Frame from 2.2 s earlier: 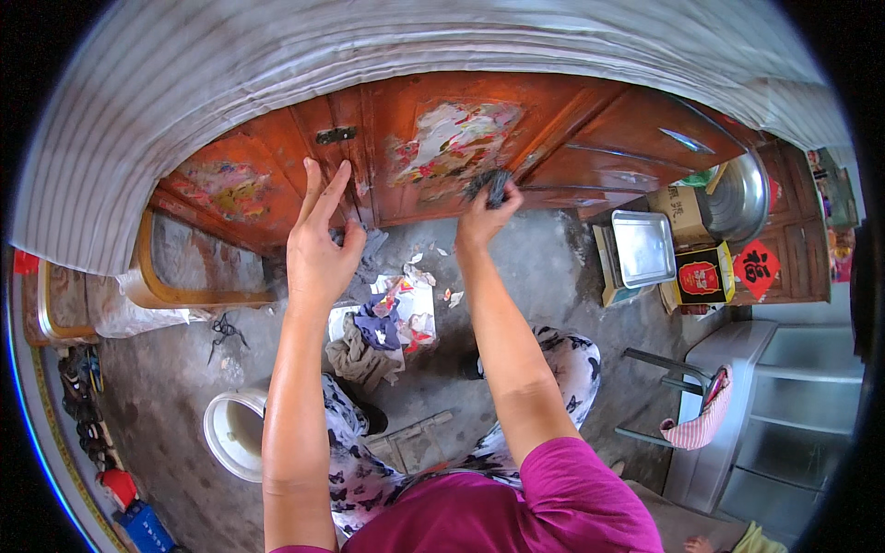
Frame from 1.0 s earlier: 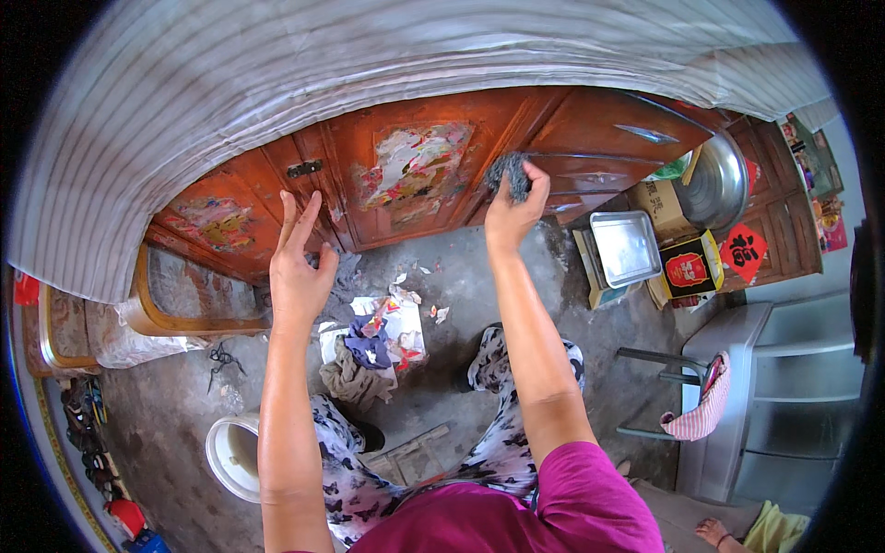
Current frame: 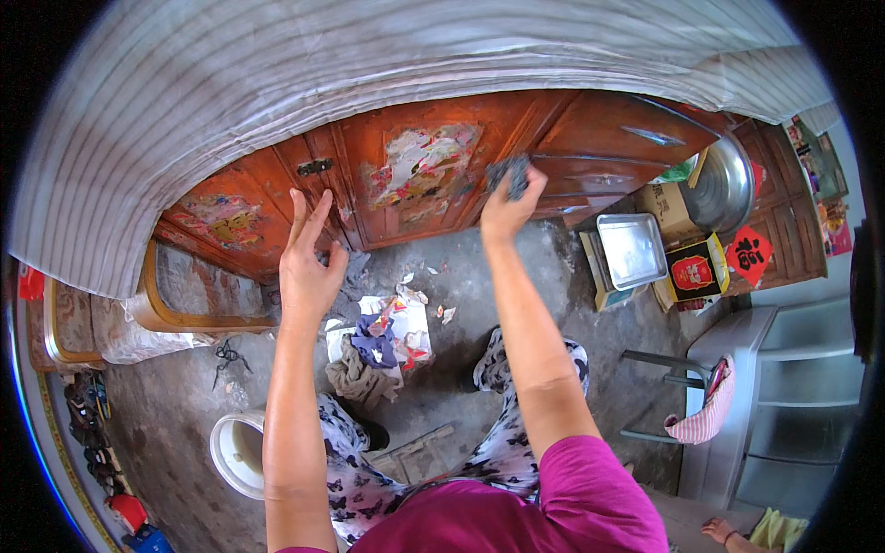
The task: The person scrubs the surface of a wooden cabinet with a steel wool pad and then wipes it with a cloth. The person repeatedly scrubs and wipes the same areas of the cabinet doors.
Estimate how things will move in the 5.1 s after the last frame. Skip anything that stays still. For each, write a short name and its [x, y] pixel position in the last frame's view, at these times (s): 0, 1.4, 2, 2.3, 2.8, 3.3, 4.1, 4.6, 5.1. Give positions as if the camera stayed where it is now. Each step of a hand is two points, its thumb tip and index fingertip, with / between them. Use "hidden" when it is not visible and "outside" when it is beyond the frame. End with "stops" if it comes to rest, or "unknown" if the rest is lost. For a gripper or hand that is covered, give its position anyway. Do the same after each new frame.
gray steel wool pad: [510, 176] [497, 185] [492, 186] [482, 217] [492, 190] [518, 172] [511, 178] [516, 179] [534, 152]
right hand: [500, 178]/[515, 172] [489, 184]/[506, 182] [488, 187]/[503, 181] [483, 215]/[493, 212] [489, 194]/[502, 191] [507, 175]/[521, 168] [501, 177]/[516, 171] [511, 179]/[526, 166] [527, 153]/[543, 140]

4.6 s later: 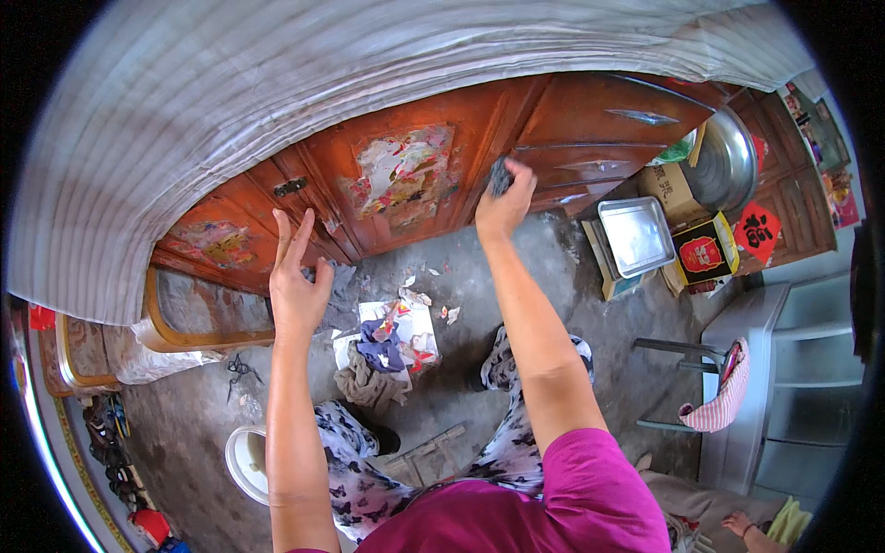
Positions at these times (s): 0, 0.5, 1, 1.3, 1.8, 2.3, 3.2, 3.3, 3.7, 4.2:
gray steel wool pad: [501, 176] [514, 146] [504, 145] [502, 161] [509, 141] [487, 128] [408, 142] [487, 127] [467, 125] [331, 228]
left hand: [316, 263]/[309, 209] [315, 262]/[308, 210] [318, 263]/[307, 210] [313, 266]/[301, 214] [316, 266]/[303, 213] [321, 262]/[310, 210] [317, 264]/[308, 214] [321, 264]/[312, 213] [322, 263]/[311, 211] [328, 252]/[312, 228]
right hand: [496, 175]/[510, 161] [508, 147]/[522, 133] [491, 146]/[511, 134] [493, 159]/[512, 148] [489, 140]/[514, 129] [473, 129]/[491, 111] [419, 142]/[410, 123] [467, 129]/[478, 112] [452, 124]/[461, 110] [340, 239]/[333, 212]

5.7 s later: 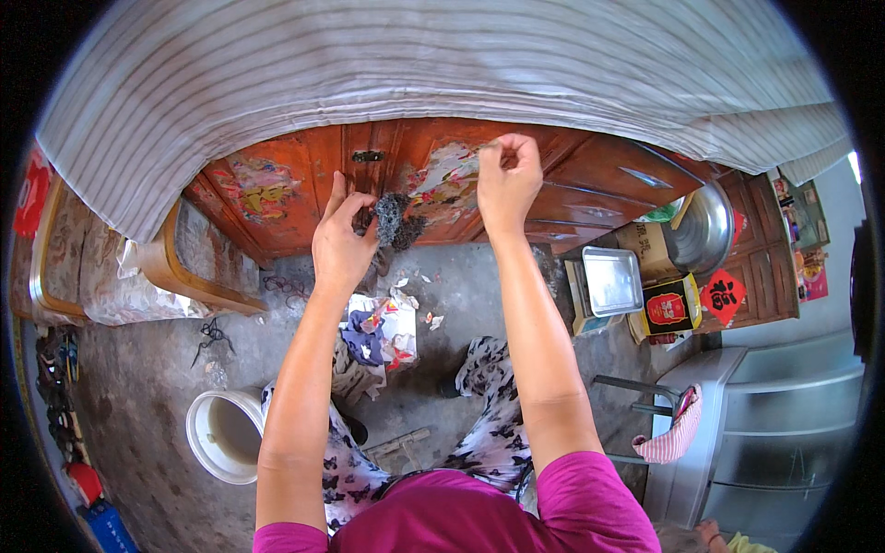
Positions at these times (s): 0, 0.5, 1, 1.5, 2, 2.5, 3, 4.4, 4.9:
gray steel wool pad: [396, 220] [393, 222] [393, 223] [393, 222] [394, 222] [393, 224] [427, 183] [487, 189] [474, 209]
right hand: [490, 145]/[495, 147] [514, 132]/[511, 138] [501, 143]/[507, 146] [512, 131]/[511, 137] [516, 131]/[512, 136] [435, 226]/[441, 221] [445, 193]/[458, 169] [496, 194]/[505, 189] [481, 215]/[490, 205]

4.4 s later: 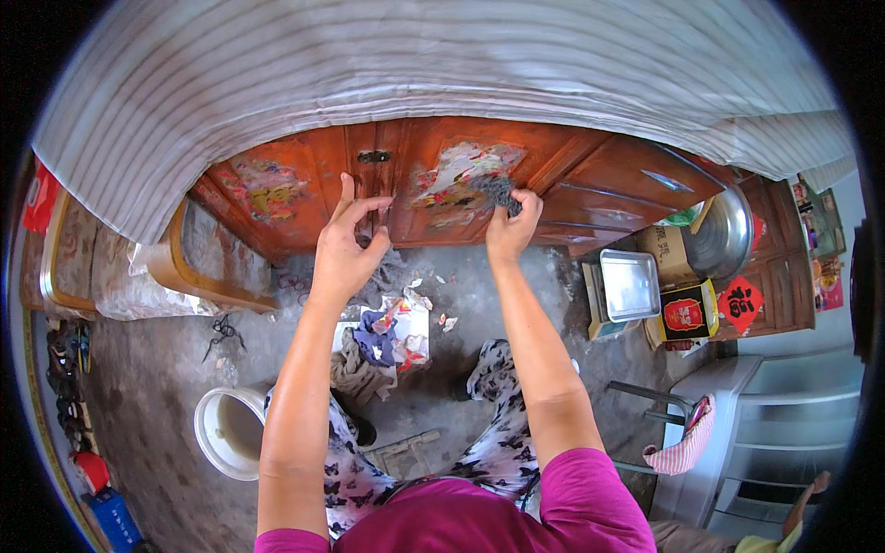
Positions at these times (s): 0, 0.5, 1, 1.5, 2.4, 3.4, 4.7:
gray steel wool pad: [499, 192] [486, 212] [489, 205] [393, 236] [384, 263] [397, 270] [400, 271]
left hand: [378, 232]/[384, 202] [378, 235]/[383, 205] [371, 237]/[380, 208] [401, 244]/[380, 215] [383, 263]/[373, 238] [394, 272]/[385, 245] [397, 272]/[388, 247]
right hand: [508, 198]/[518, 192] [493, 218]/[502, 209] [496, 209]/[505, 200] [421, 229]/[410, 220] [483, 196]/[483, 204] [483, 199]/[483, 206] [474, 207]/[478, 211]

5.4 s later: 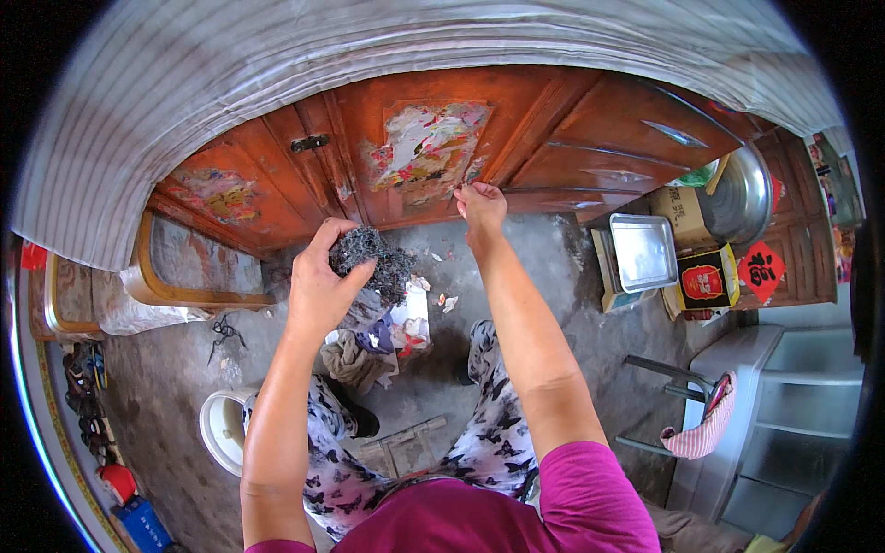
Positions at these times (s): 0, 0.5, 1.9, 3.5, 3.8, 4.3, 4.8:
gray steel wool pad: [371, 259] [365, 259] [365, 263] [353, 268] stops
left hand: [366, 261]/[354, 235] [363, 263]/[350, 235] [361, 269]/[349, 240] [351, 271]/[338, 243] [349, 271]/[337, 243] [357, 270]/[344, 241] [355, 271]/[344, 243]

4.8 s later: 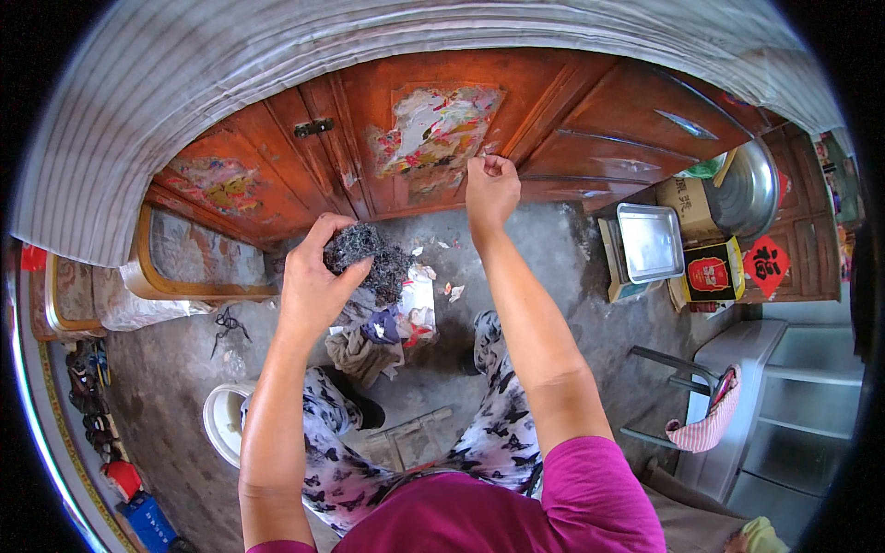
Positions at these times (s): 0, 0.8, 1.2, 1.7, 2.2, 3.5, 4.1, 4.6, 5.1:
gray steel wool pad: [365, 256] [361, 255] [367, 251] [453, 183] [469, 170] [475, 186] [484, 140] [468, 157] [453, 171]
left hand: [362, 260]/[351, 231] [357, 262]/[346, 233] [365, 254]/[353, 225] [389, 221]/[362, 168] [334, 184]/[287, 129] [324, 190]/[295, 133] [318, 200]/[287, 140] [316, 201]/[288, 138] [322, 200]/[295, 134]
right hand: [477, 156]/[484, 164] [480, 162]/[483, 170] [482, 163]/[485, 167] [442, 188]/[461, 171] [475, 170]/[485, 157] [478, 185]/[486, 182] [488, 145]/[502, 143] [467, 160]/[486, 155] [454, 173]/[469, 171]

